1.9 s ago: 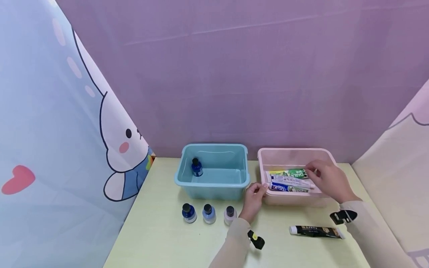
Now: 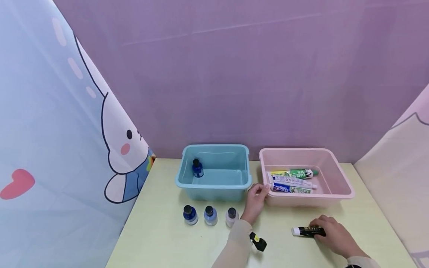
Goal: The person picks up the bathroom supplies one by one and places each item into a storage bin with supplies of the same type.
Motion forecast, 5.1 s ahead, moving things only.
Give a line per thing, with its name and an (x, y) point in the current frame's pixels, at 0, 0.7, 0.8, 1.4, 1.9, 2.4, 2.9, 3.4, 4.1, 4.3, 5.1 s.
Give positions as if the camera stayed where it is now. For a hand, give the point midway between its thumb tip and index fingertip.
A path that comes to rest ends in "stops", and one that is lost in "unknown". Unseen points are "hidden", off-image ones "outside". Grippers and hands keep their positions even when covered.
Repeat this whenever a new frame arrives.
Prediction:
black toothpaste tube: (318, 232) (318, 232) (318, 233) (318, 232) (318, 232) (318, 234) (319, 230) (323, 224) (324, 210) (323, 207) (323, 197)
right hand: (311, 233) (312, 234) (313, 235) (312, 234) (311, 234) (311, 235) (313, 231) (316, 225) (320, 210) (320, 207) (320, 198)

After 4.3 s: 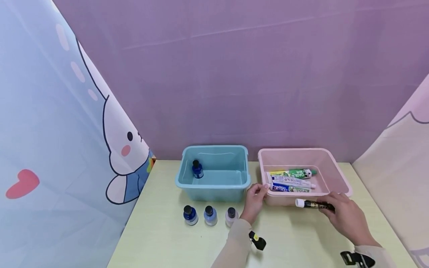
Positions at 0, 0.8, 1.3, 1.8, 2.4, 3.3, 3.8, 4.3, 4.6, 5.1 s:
black toothpaste tube: (321, 205) (320, 196) (319, 189) (316, 184) (313, 174) (307, 166) (303, 164) (298, 164) (297, 165) (295, 166)
right hand: (318, 206) (318, 196) (316, 190) (311, 184) (310, 174) (305, 168) (301, 165) (296, 165) stops

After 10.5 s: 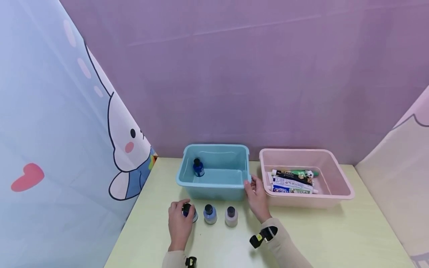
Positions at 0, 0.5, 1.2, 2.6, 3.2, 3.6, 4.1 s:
dark blue bottle with black cap: (190, 213) (190, 213) (190, 213) (189, 205) (190, 200) (190, 196) (191, 192)
left hand: (190, 203) (188, 205) (188, 206) (187, 196) (188, 192) (189, 188) (189, 183)

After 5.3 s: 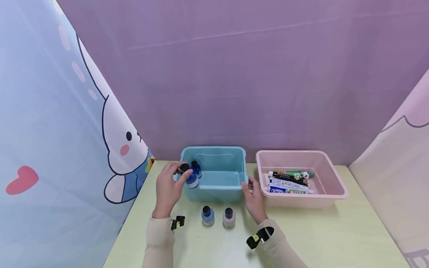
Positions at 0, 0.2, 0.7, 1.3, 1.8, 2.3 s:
dark blue bottle with black cap: (190, 176) (192, 174) (197, 167) (199, 164) (201, 164) (203, 165)
left hand: (188, 168) (190, 166) (198, 159) (200, 156) (203, 157) (204, 158)

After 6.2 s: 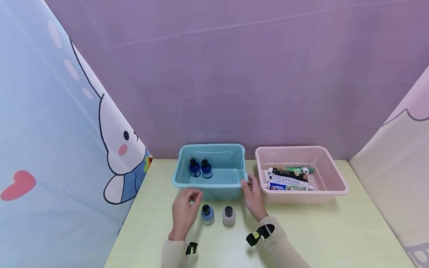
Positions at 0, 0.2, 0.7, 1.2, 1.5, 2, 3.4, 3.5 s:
left hand: (200, 194) (200, 199) (199, 205) (203, 206) (207, 207) (207, 209) (201, 206) (200, 206)

